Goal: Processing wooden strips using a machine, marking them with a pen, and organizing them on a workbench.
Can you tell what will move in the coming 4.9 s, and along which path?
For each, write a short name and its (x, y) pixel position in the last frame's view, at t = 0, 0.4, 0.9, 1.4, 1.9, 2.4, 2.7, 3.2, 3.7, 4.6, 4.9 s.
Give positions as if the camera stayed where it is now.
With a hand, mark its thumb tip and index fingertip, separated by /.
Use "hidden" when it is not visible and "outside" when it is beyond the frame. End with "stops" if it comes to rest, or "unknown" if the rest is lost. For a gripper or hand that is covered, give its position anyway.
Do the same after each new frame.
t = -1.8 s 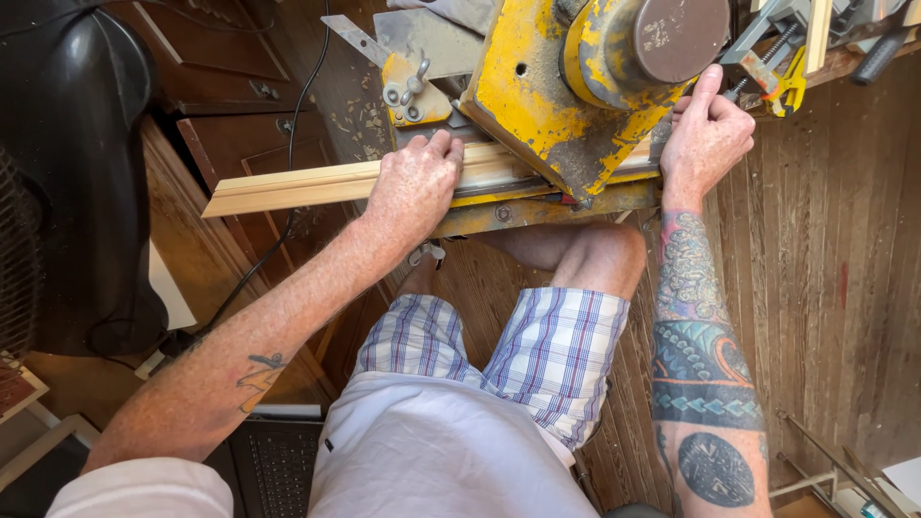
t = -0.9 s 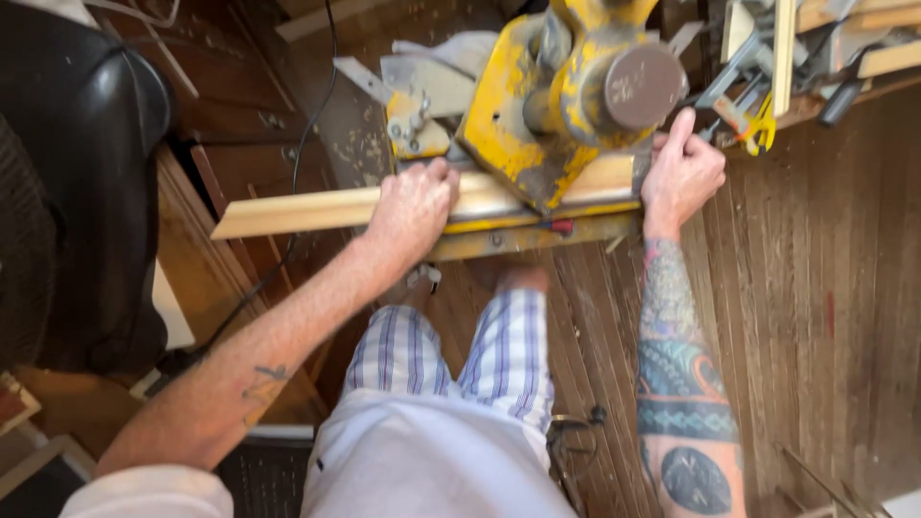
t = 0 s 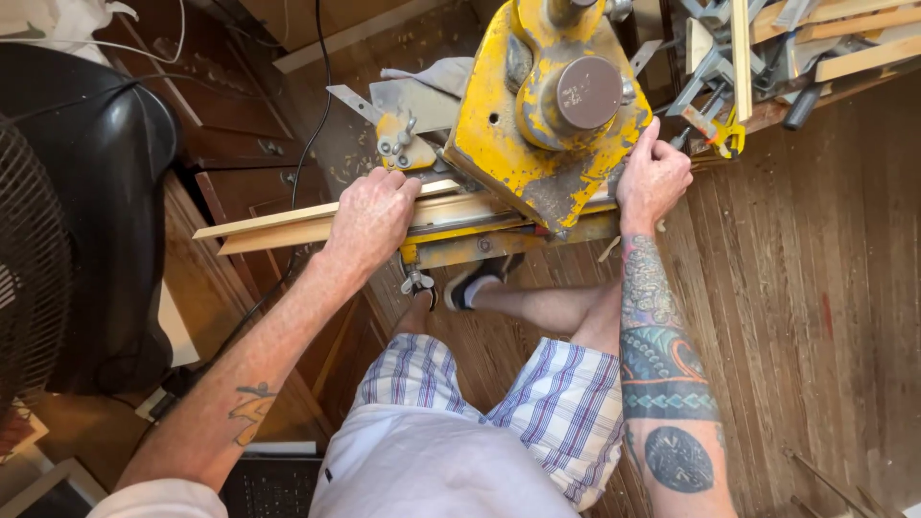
thin mitered wooden strip: (328, 211) (357, 272) (422, 228) (498, 211) (643, 293) outside outside (889, 154) (844, 131) (768, 66) (853, 71)
thin mitered wooden strip: (741, 58) (741, 58) (741, 58) outside (888, 13) hidden hidden hidden hidden outside hidden
left hand: (407, 198)/(407, 200) (450, 259)/(456, 253) (535, 206)/(551, 190) (575, 234)/(583, 213) (694, 219)/(742, 163) unknown
right hand: (656, 120)/(629, 153) (649, 119)/(622, 149) (638, 121)/(628, 139) (696, 58)/(715, 43) (805, 100)/(821, 77) outside (872, 188)/outside (719, 202)/(841, 134) (647, 194)/(728, 113) (575, 187)/(591, 142) (594, 225)/(607, 183)

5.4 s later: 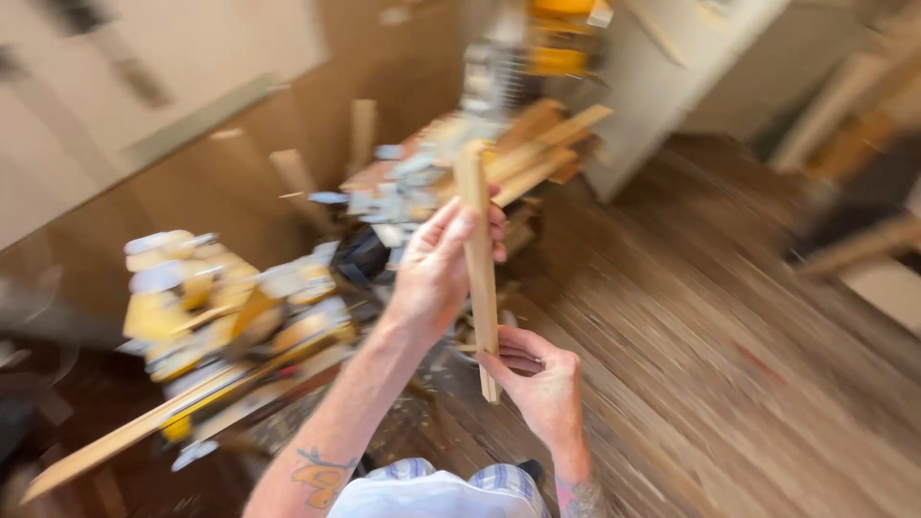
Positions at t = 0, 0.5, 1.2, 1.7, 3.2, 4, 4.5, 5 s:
thin mitered wooden strip: (476, 273) outside outside outside outside outside stops
thin mitered wooden strip: (486, 273) outside outside outside outside outside stops
left hand: (473, 215)/(494, 191) outside outside outside outside outside stops
right hand: (479, 359)/(489, 333) (905, 396)/outside outside outside outside outside stops

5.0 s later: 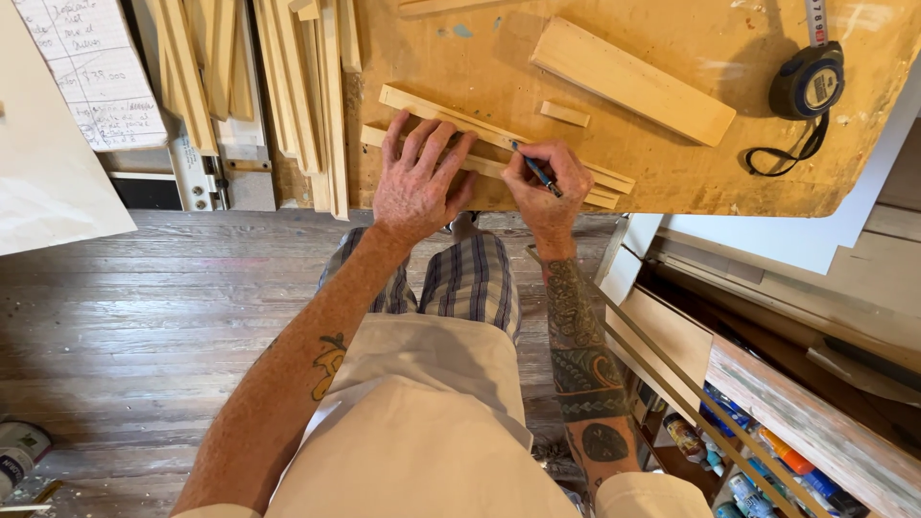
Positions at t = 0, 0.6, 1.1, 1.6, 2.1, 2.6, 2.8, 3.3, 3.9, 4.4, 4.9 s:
blue pen: (537, 168) (538, 173) (543, 172) (549, 173) (552, 180) (518, 203) (517, 204) (521, 205) (528, 209) stops
left hand: (475, 166)/(473, 133) (475, 165)/(474, 133) (476, 165)/(474, 133) (475, 169)/(473, 133) (475, 168)/(473, 135) (467, 168)/(464, 156) stops
right hand: (518, 151)/(520, 150) (519, 154)/(521, 155) (524, 152)/(524, 153) (525, 156)/(527, 157) (529, 158)/(532, 159) (497, 183)/(498, 184) (495, 183)/(496, 184) (498, 183)/(500, 186) (506, 182)/(506, 187) (507, 184)/(508, 188) (511, 186)/(512, 193)

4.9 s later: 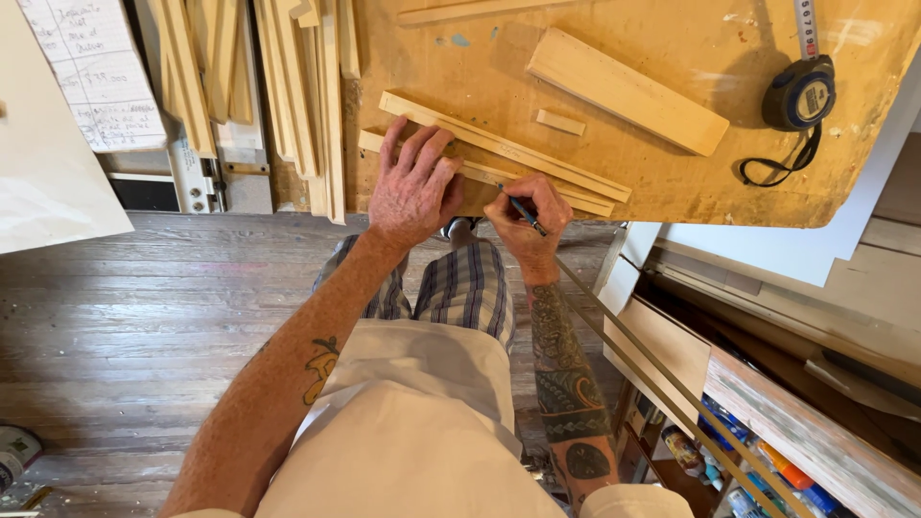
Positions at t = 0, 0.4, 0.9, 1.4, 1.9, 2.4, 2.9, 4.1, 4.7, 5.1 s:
thin mitered wooden strip: (504, 147) (504, 147) (508, 175) (245, 21) hidden hidden hidden hidden hidden hidden
thin mitered wooden strip: (484, 174) (484, 172) (490, 188) (233, 24) hidden hidden hidden hidden hidden hidden
blue pen: (522, 210) (551, 210) (559, 185) (582, 138) (197, 182) outside outside outside (468, 130) (410, 132)
left hand: (460, 171)/(458, 160) (457, 171)/(453, 161) (483, 173)/(492, 157) (310, 133)/(244, 91) (119, 155)/(63, 112) outside (4, 144)/outside outside outside outside
right hand: (506, 189)/(507, 195) (530, 189)/(534, 186) (523, 205)/(531, 173) (527, 125)/(525, 129) (171, 184)/(156, 163) outside outside outside/(38, 85) (445, 137)/(472, 154) (410, 139)/(433, 141)

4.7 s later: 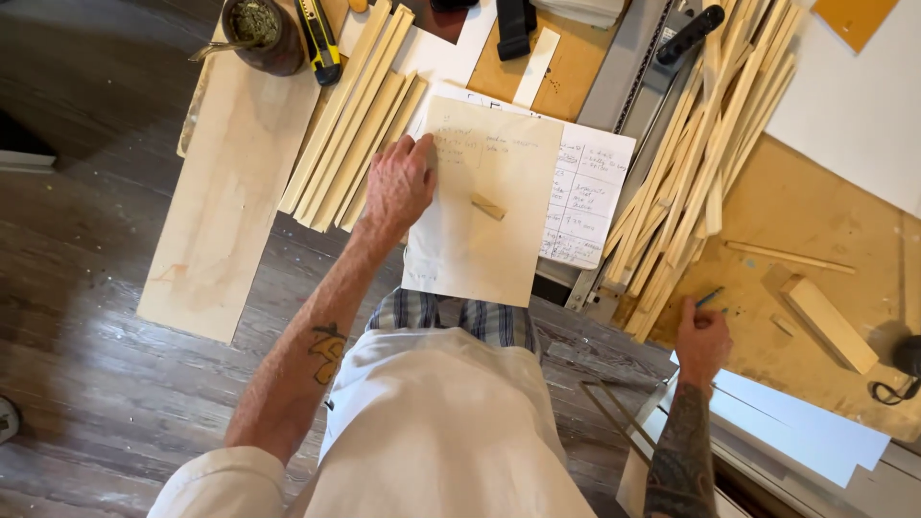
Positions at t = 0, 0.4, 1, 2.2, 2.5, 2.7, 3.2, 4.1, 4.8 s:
left hand: (430, 174)/(430, 142) (426, 165)/(439, 134) (429, 151)/(459, 135) (411, 167)/(434, 137) (413, 164)/(434, 140) (407, 160)/(431, 131) (409, 162)/(436, 142) (420, 162)/(450, 151) (427, 157)/(444, 145)
right hand: (691, 299)/(696, 313) (706, 301)/(715, 306) stops

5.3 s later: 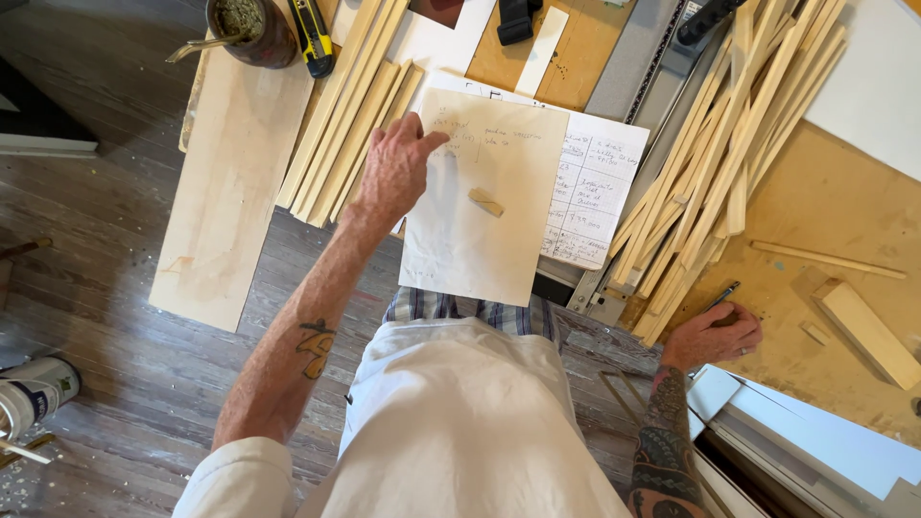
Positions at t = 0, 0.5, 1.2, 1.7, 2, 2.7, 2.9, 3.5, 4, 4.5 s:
bundle of wooden strips: (728, 158) (728, 158) (728, 158) (735, 136) (725, 144) (715, 161) (726, 159) (720, 165) (716, 168) (727, 173)
left hand: (423, 150)/(445, 134) (410, 159)/(432, 149) (653, 176)/(631, 135) (766, 139)/(713, 88) (748, 153)/(705, 116) (757, 155)/(696, 141) (761, 161)/(695, 133) (699, 149)/(679, 135) (744, 159)/(672, 150) (758, 158)/(680, 148)
right hand: (731, 307)/(732, 310) (732, 307)/(733, 309) (763, 199)/(782, 195) (734, 161)/(745, 145) (727, 166)/(748, 148) (711, 173)/(731, 158) (721, 169)/(729, 157) (720, 176)/(768, 163) (704, 179)/(731, 168) (730, 181)/(752, 159)

